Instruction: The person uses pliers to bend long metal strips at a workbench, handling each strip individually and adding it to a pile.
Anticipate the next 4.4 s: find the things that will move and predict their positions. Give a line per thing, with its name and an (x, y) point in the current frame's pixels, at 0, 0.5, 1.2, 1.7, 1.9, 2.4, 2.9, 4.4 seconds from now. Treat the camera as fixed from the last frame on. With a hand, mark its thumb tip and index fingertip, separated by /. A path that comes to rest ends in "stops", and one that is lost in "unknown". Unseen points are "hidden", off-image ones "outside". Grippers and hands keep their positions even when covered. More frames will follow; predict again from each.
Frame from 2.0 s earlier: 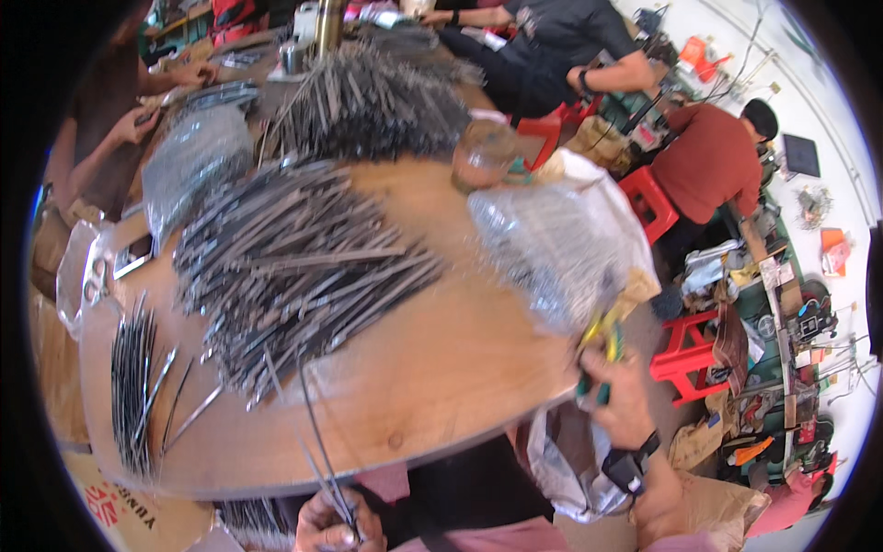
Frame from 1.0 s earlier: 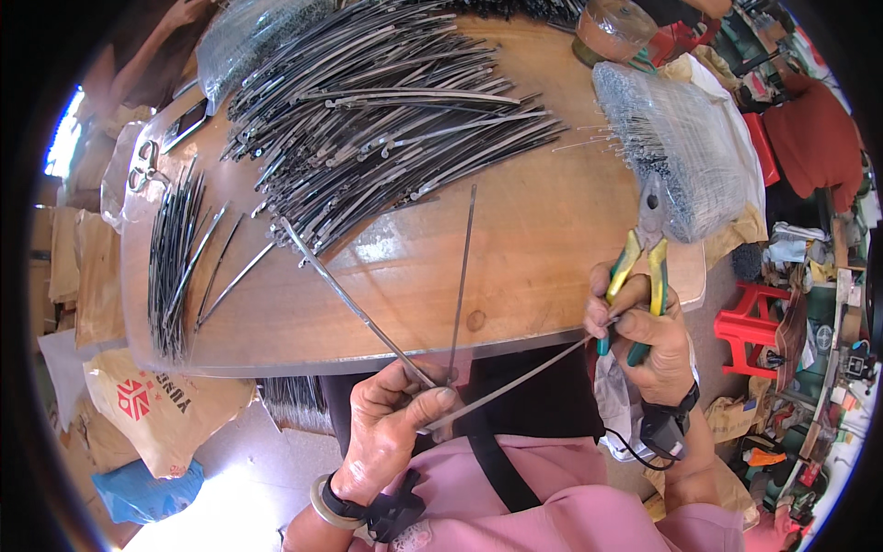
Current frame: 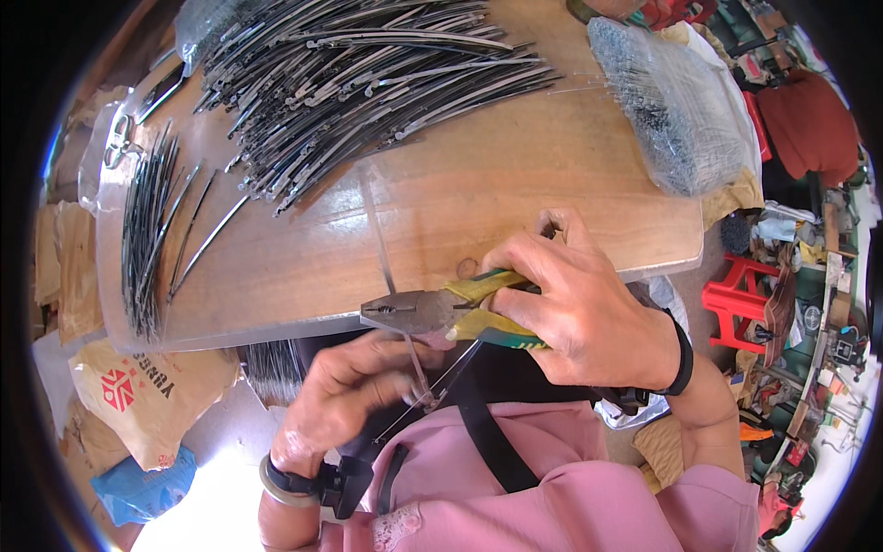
yellow and green pliers: (459, 309) (550, 310) (453, 354) (582, 95) (570, 98) (566, 103) (585, 96) (678, 218)
hinged dark metal strip: (400, 310) (398, 315) (393, 345) (181, 239) hidden hidden hidden hidden
left hand: (414, 377)/(434, 352) (427, 343)/(444, 347) (381, 368)/(384, 367) (190, 293)/(171, 267) (246, 290)/(242, 266) (356, 198)/(346, 177) (393, 159)/(387, 145) (389, 407)/(396, 363)
right hand: (529, 332)/(509, 307) (556, 323)/(566, 304) (504, 386)/(491, 349) (624, 133)/(621, 122) (617, 139)/(617, 124) (612, 146)/(615, 133) (620, 142)/(625, 133) (657, 275)/(649, 251)

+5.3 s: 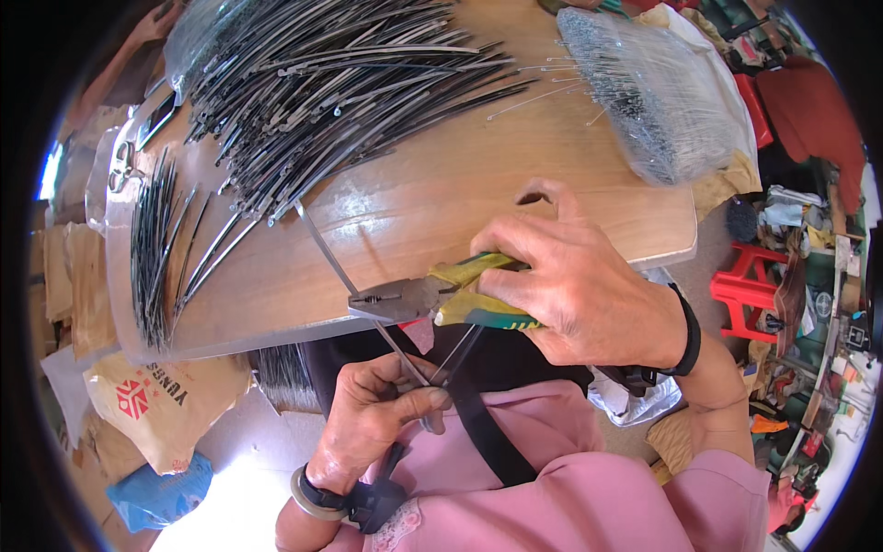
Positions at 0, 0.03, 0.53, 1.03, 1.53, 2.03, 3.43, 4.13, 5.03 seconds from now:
yellow and green pliers: (444, 295) (445, 298) (450, 340) (522, 324) (508, 338) (497, 267) (825, 272) (674, 216) (470, 289)
hinged dark metal strip: (377, 324) (379, 327) (428, 297) (428, 330) (440, 331) (258, 342) hidden hidden hidden
hinged dark metal strip: hidden hidden hidden hidden hidden hidden (337, 252) (359, 279) (461, 265)
thin silver wire: (458, 352) (456, 353) (445, 385) hidden hidden hidden hidden hidden hidden
thin silver wire: hidden hidden hidden hidden hidden hidden (751, 216) (544, 350) (477, 339)
left hand: (441, 398)/(444, 382) (441, 399)/(444, 381) (443, 366)/(451, 343) (419, 345)/(430, 341) (422, 349)/(428, 343) (263, 355)/(266, 353) (312, 309)/(325, 309) (384, 379)/(376, 286) (450, 375)/(453, 361)
right hand: (513, 307)/(490, 290) (512, 309)/(491, 293) (519, 342)/(508, 325) (532, 367)/(528, 331) (527, 378)/(521, 341) (539, 306)/(533, 264) (761, 235)/(771, 229) (653, 295)/(635, 278) (542, 305)/(527, 281)

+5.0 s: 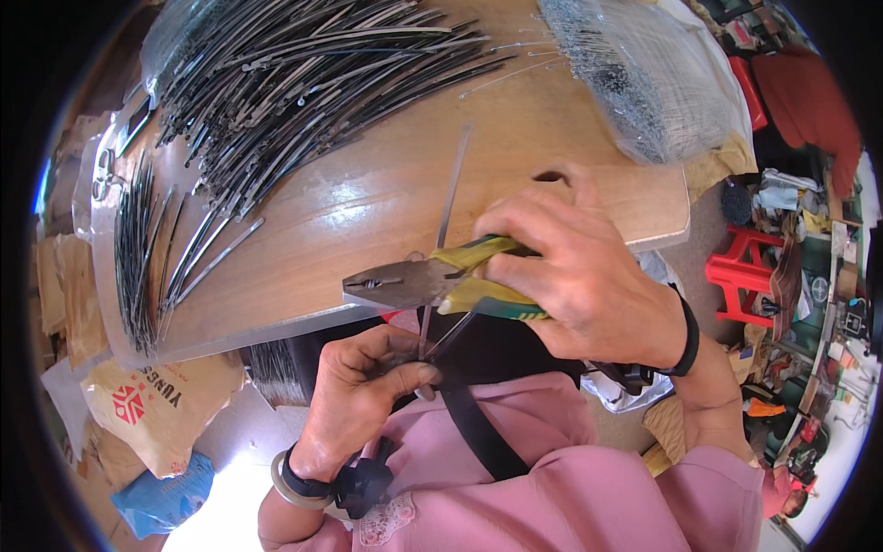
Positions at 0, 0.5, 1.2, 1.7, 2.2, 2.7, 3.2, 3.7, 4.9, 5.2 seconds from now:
yellow and green pliers: (444, 282) (424, 340) (508, 335) (451, 330) (432, 315) (435, 81) (326, 112) hidden (646, 135) (743, 147)
hinged dark metal strip: (437, 255) (413, 283) (435, 330) (384, 285) (290, 259) (167, 264) hidden hidden hidden hidden
thin silver wire: (454, 333) (418, 393) hidden hidden hidden hidden hidden hidden hidden hidden
left hand: (429, 371)/(432, 356) (413, 351)/(430, 321) (429, 345)/(417, 336) (382, 327)/(364, 324) (331, 255)/(350, 253) (188, 299)/(176, 289) (336, 290)/(297, 207) (528, 286)/(507, 170) (352, 156)/(342, 151) (349, 154)/(337, 141)
right hand: (522, 297)/(504, 272) (500, 340)/(485, 320) (525, 382)/(509, 340) (485, 376)/(489, 329) (435, 364)/(420, 326) (501, 116)/(495, 97) (437, 148)/(420, 95) (748, 162)/(766, 128) (643, 199)/(650, 150) (677, 190)/(692, 155)

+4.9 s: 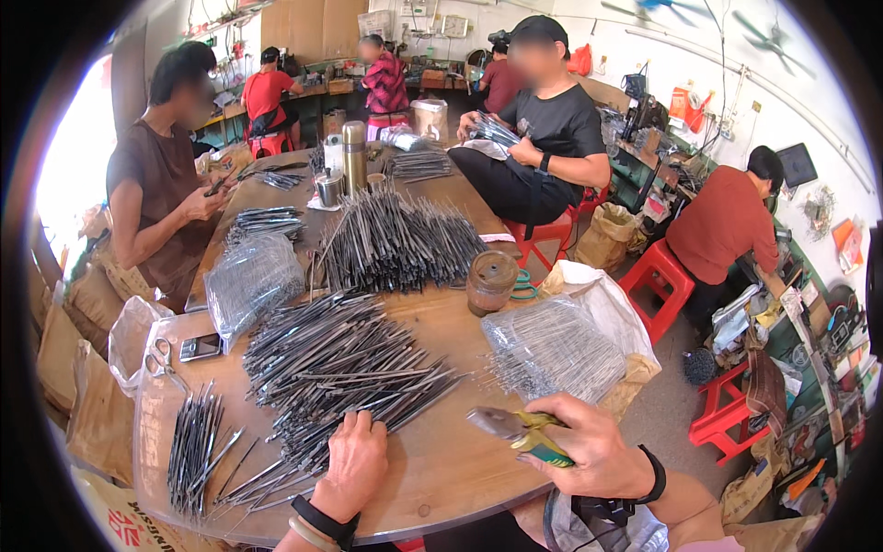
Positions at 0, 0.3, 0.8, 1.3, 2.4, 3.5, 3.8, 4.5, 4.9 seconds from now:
yellow and green pliers: (524, 433) (583, 410) (568, 429) (556, 449) (450, 530) (429, 489) (439, 474) (452, 477) (452, 477)
hinged dark metal strip: hidden hidden (334, 465) (378, 508) (435, 516) (314, 530) (216, 466) hidden hidden
thin silver wire: hidden hidden (491, 507) (486, 521) outside hidden hidden hidden hidden
left hand: (382, 445)/(376, 442) (380, 444)/(373, 436) (369, 517)/(366, 504) outside/(444, 544) (462, 546)/(466, 543) (310, 525)/(308, 519) (219, 482)/(215, 472) (258, 532)/(255, 523) outside
right hand: (528, 460)/(526, 439) (548, 449)/(548, 433) (559, 464)/(553, 463) (538, 491)/(536, 480) (499, 535)/(484, 524) (454, 520)/(452, 498) (473, 522)/(472, 492) outside outside

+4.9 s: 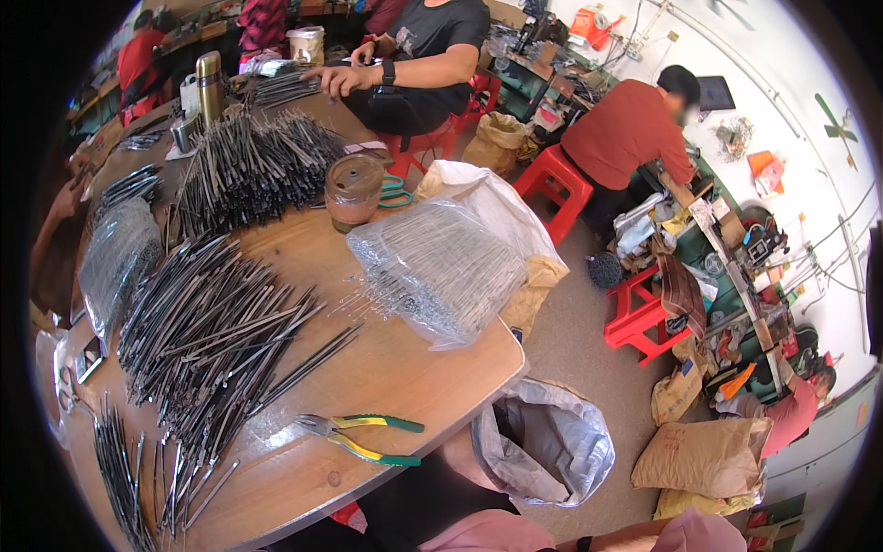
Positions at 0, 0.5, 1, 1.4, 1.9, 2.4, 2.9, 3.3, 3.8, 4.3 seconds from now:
yellow and green pliers: (349, 433) (349, 433) (349, 433) (349, 433) (349, 433) (349, 433) (349, 433) (344, 431) (390, 388) (335, 295)
left hand: outside outside outside outside outside outside outside/(296, 549) (255, 521)/(247, 508) (219, 463)/(211, 447) (225, 455)/(209, 430)
right hand: (528, 526)/(533, 529) (522, 527)/(528, 529) (519, 523)/(524, 525) (518, 521)/(525, 522) (520, 515)/(526, 517) (505, 500)/(508, 496) (389, 376)/(380, 373) (389, 457)/(372, 429) (404, 406)/(394, 413) (370, 298)/(362, 287)

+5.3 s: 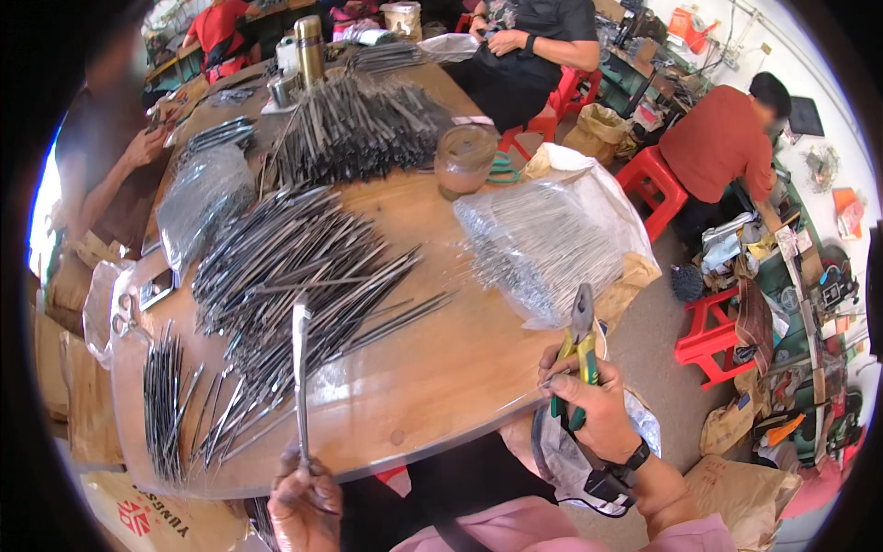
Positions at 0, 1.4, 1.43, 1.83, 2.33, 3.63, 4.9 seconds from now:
yellow and green pliers: (579, 348) (426, 438) (424, 440) (434, 456) (493, 449) (415, 469) (542, 270)
hinged dark metal strip: (302, 400) (372, 450) (373, 450) (365, 453) (395, 457) (313, 446) hidden
thin silver wire: (510, 400) (427, 474) (428, 475) (415, 505) hidden hidden hidden
left hand: (299, 470)/(300, 444) (418, 504)/(418, 501) (418, 505)/(418, 501) (393, 497)/(406, 477) (405, 474)/(413, 474) (336, 429)/(344, 433) (343, 368)/(344, 365)
right hand: (552, 383)/(550, 377) (463, 448)/(455, 433) (464, 449)/(455, 434) (472, 461)/(462, 450) (492, 468)/(491, 453) (421, 495)/(414, 475) (558, 296)/(568, 268)

